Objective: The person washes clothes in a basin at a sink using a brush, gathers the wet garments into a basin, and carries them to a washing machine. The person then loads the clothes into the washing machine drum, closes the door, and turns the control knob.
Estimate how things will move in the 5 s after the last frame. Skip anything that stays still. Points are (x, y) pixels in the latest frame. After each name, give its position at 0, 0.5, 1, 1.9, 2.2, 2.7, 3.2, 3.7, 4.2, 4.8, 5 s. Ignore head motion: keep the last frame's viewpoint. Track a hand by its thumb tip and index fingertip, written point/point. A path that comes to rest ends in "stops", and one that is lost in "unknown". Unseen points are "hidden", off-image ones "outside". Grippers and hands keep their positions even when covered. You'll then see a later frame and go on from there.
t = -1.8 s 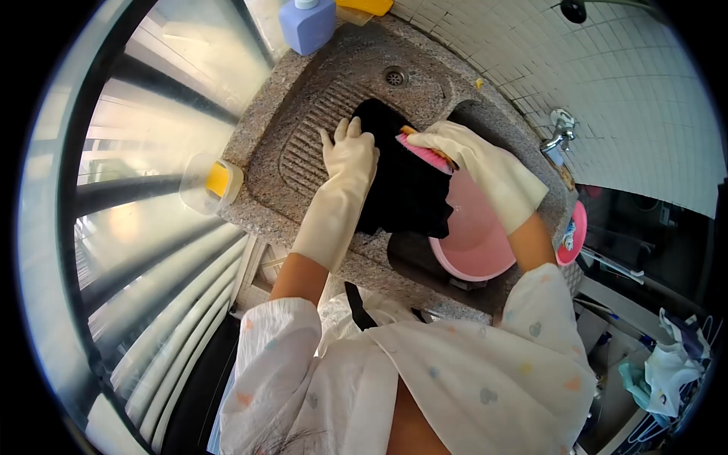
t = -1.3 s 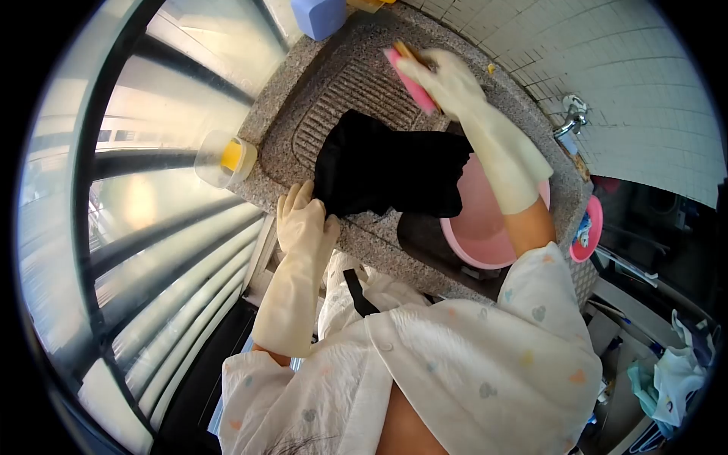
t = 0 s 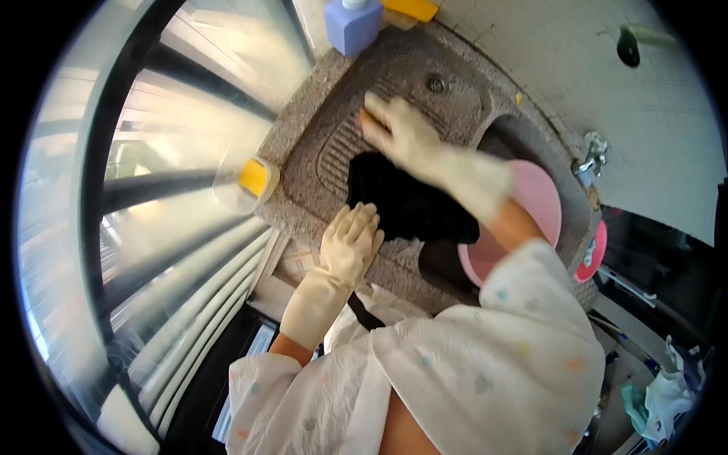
black garment: (407, 205) (420, 176) (425, 196) (451, 184) (369, 151) (447, 182) (548, 224) (523, 218) (516, 221) (550, 254) (550, 253)
scrub brush with pink bristles: (370, 123) (389, 209) (462, 151) (512, 227) (483, 186) (455, 82) stops
round pink wash basin: (518, 216) (518, 216) (518, 216) (518, 216) (518, 216) (518, 216) (518, 216) (527, 235) (525, 235) (523, 244) (523, 244)
left hand: (377, 240)/(378, 224) (378, 233)/(377, 219) (398, 211)/(401, 198) (428, 177)/(435, 183) (344, 206)/(364, 176) (435, 191)/(462, 152) (525, 199)/(540, 190) (497, 227)/(491, 219) (496, 231)/(489, 223) (540, 218)/(539, 213) (532, 231)/(536, 218)
right hand: (373, 137)/(374, 112) (378, 195)/(372, 159) (462, 136)/(459, 137) (518, 219)/(525, 203) (486, 174)/(495, 160) (478, 195)/(481, 151) (558, 236)/(563, 224) (499, 243)/(508, 244) (491, 247)/(495, 234) (578, 279)/(584, 257) (561, 284)/(568, 266)

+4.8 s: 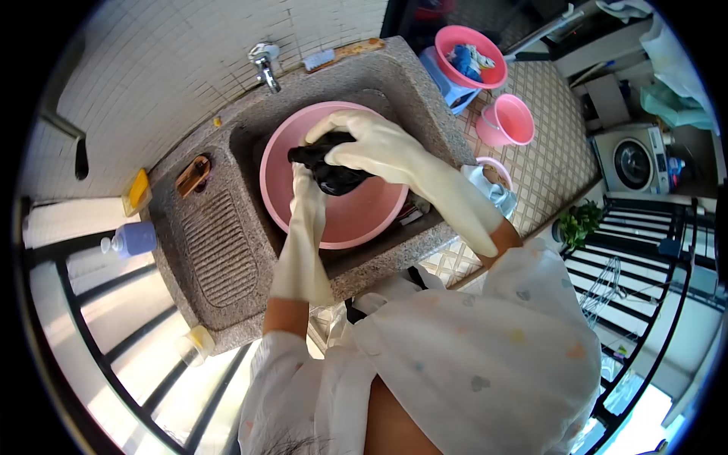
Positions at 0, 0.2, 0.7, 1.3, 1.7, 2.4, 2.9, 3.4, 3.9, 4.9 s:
black garment: (331, 165) (342, 157) (328, 191) (325, 173) (325, 194) (318, 187) (369, 105) (408, 138) (248, 178) (235, 259)
round pink wash basin: (334, 182) (334, 182) (334, 182) (334, 182) (334, 182) (334, 182) (331, 176) (313, 181) (332, 141) (288, 150)
left hand: (307, 153)/(313, 144) (314, 169)/(313, 152) (324, 232)/(325, 183) (293, 145)/(312, 146) (332, 153)/(334, 155) (283, 171)/(298, 172) (311, 230)/(306, 227) (298, 231)/(289, 229) (288, 227)/(281, 206) (263, 236)/(252, 239)
right hand: (339, 158)/(320, 139) (368, 166)/(355, 146) (338, 149)/(315, 171) (306, 176)/(323, 170) (321, 223)/(331, 212) (305, 189)/(311, 174) (390, 101)/(370, 103) (435, 144)/(430, 131) (246, 238)/(249, 196) (338, 190)/(344, 184)

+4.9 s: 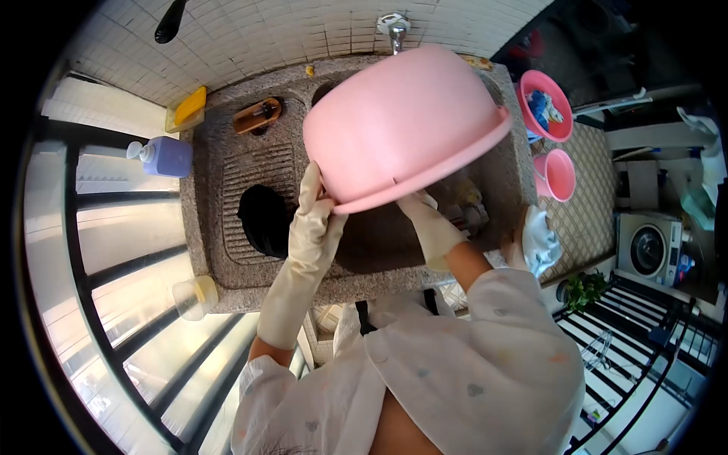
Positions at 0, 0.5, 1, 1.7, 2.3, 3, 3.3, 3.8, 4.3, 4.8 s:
round pink wash basin: (404, 129) (404, 132) (414, 161) (418, 169) (424, 140) (415, 156) (400, 152) (371, 143) stops
chrome faucet handle: (400, 32) (400, 32) (400, 32) (404, 33) (402, 33) (402, 33) (402, 33) (406, 30) (373, 45) (373, 45)
left hand: (343, 206)/(335, 204) (338, 208)/(331, 206) (369, 221)/(363, 215) (365, 207)/(363, 210) (376, 229)/(372, 225) (378, 205)/(371, 200) (367, 192)/(355, 189) (453, 45)/(443, 42) (585, 273)/(582, 268) (502, 235)/(495, 228)
right hand: (403, 187)/(409, 183) (423, 176)/(426, 176) (419, 35)/(433, 28) (400, 45)/(415, 44) (506, 121)/(506, 97) (471, 190)/(478, 174) (509, 241)/(517, 220) (572, 329)/(574, 324) (562, 323)/(560, 322) (544, 269)/(543, 269)

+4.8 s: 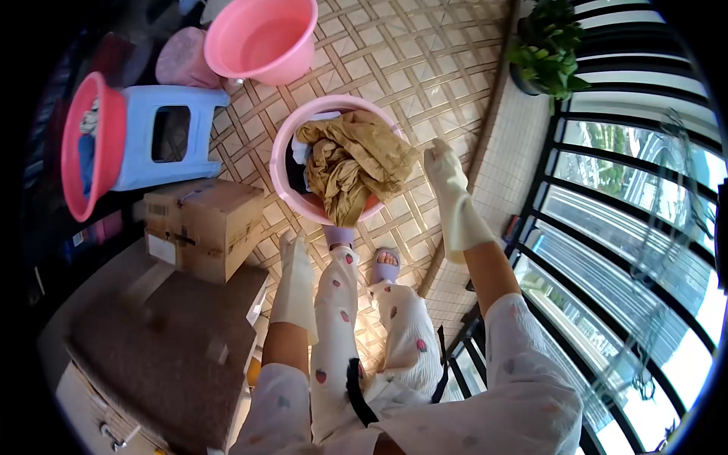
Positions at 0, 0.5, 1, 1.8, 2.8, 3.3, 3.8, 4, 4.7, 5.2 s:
pale pink laundry basin with handles: (339, 160) (340, 167) (353, 181) (362, 205) outside outside outside outside hidden outside
tan garment: (355, 163) (353, 172) (364, 192) (372, 217) outside outside (169, 404) (173, 402) stops
white garment: (307, 138) (313, 140) (328, 155) (342, 165) outside (142, 428) (149, 369) (154, 374) stops
dark garment: (295, 173) (294, 173) (310, 180) (315, 193) outside outside (160, 408) (175, 412) stops
left hand: (303, 231)/(292, 229) (287, 187)/(288, 187) (292, 190)/(275, 187) (304, 217)/(295, 211) unknown
right hand: (429, 151)/(433, 146) (398, 155)/(402, 148) (414, 174)/(414, 169) (426, 201)/(430, 195) unknown

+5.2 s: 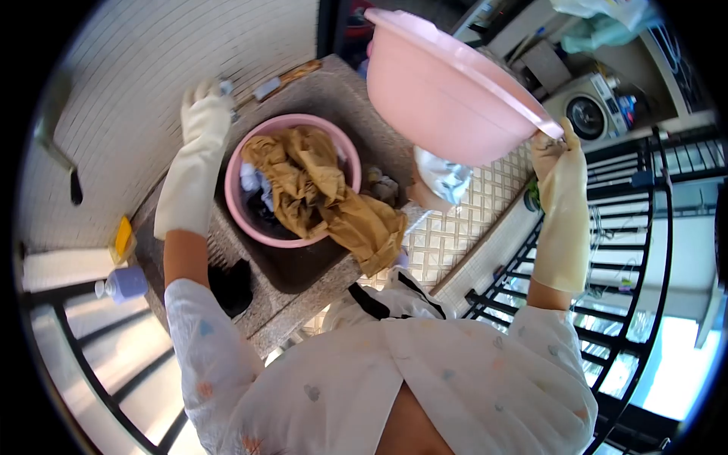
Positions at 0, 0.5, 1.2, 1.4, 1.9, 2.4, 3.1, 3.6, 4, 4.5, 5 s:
pale pink laundry basin with handles: (455, 91) (515, 137) (400, 127) (397, 126) (410, 118) stops
tan garment: (316, 191) (320, 189) (301, 203) (298, 204) (302, 182) (275, 198) (146, 269) (207, 272) (214, 270) (206, 273) (206, 273)
pale lilac-white garment: hidden hidden (320, 148) (320, 148) (320, 148) (320, 148) (320, 148) (320, 148) (320, 148) (302, 147) (312, 155)
white garment: (250, 176) (250, 176) (250, 176) (250, 176) (250, 176) (250, 176) (250, 176) (250, 176) (250, 176) (268, 173) (287, 198)
light blue garment: (265, 193) (265, 193) (265, 193) (265, 193) (265, 193) (265, 193) (265, 193) (265, 193) (273, 185) (321, 209) (321, 209)
left hand: (227, 100)/(219, 86) (332, 184)/(315, 146) (329, 188)/(302, 180) (321, 198)/(301, 183) (215, 188)/(207, 176) (226, 252)/(210, 236) (108, 287)/(100, 283) (185, 301)/(170, 263) (210, 279)/(198, 240) (295, 192)/(283, 159) (297, 188)/(286, 180)
right hand: (565, 128)/(554, 120) (545, 161)/(537, 158) (428, 141)/(423, 140) (418, 160)/(414, 163) (384, 108)/(378, 90) (257, 170)/(255, 163) (253, 242)/(243, 204) (229, 308)/(225, 301) (292, 199)/(288, 181) (302, 161)/(292, 145) (299, 154)/(296, 144)

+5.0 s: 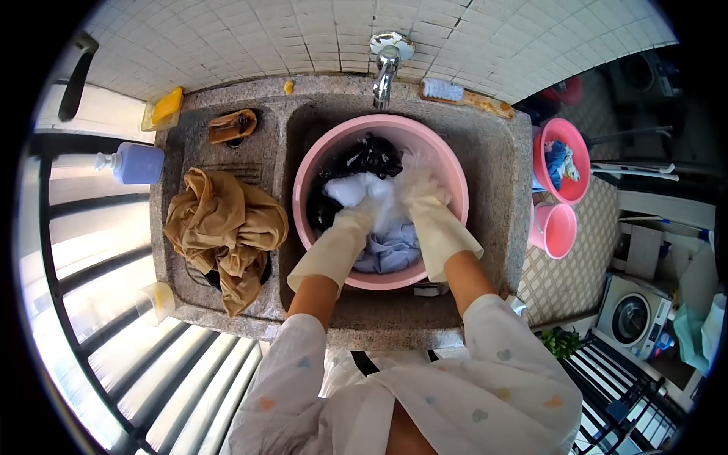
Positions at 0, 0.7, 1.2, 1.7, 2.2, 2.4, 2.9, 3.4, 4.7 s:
pale lilac-white garment: (419, 180) (449, 143) (380, 216) (373, 234) (387, 206) (385, 191) (552, 216) hidden hidden
white garment: (361, 193) (389, 286) (389, 286) (389, 286) (389, 286) (389, 286) (391, 207) (401, 246) (373, 203)
left hand: (378, 196)/(375, 178) (431, 213)/(413, 156) (374, 282)/(377, 243) (316, 235)/(363, 203) (407, 209)/(401, 203) (385, 191)/(378, 190) (404, 208)/(384, 185) (352, 196)/(357, 197) (372, 247)/(373, 200)
right hand: (409, 179)/(415, 163) (519, 244)/(511, 234) (407, 209)/(378, 219) (400, 228)/(368, 231) (371, 278)/(369, 261) (379, 255)/(389, 226) (570, 256)/(571, 213) (541, 220)/(544, 202) (406, 237)/(402, 202)

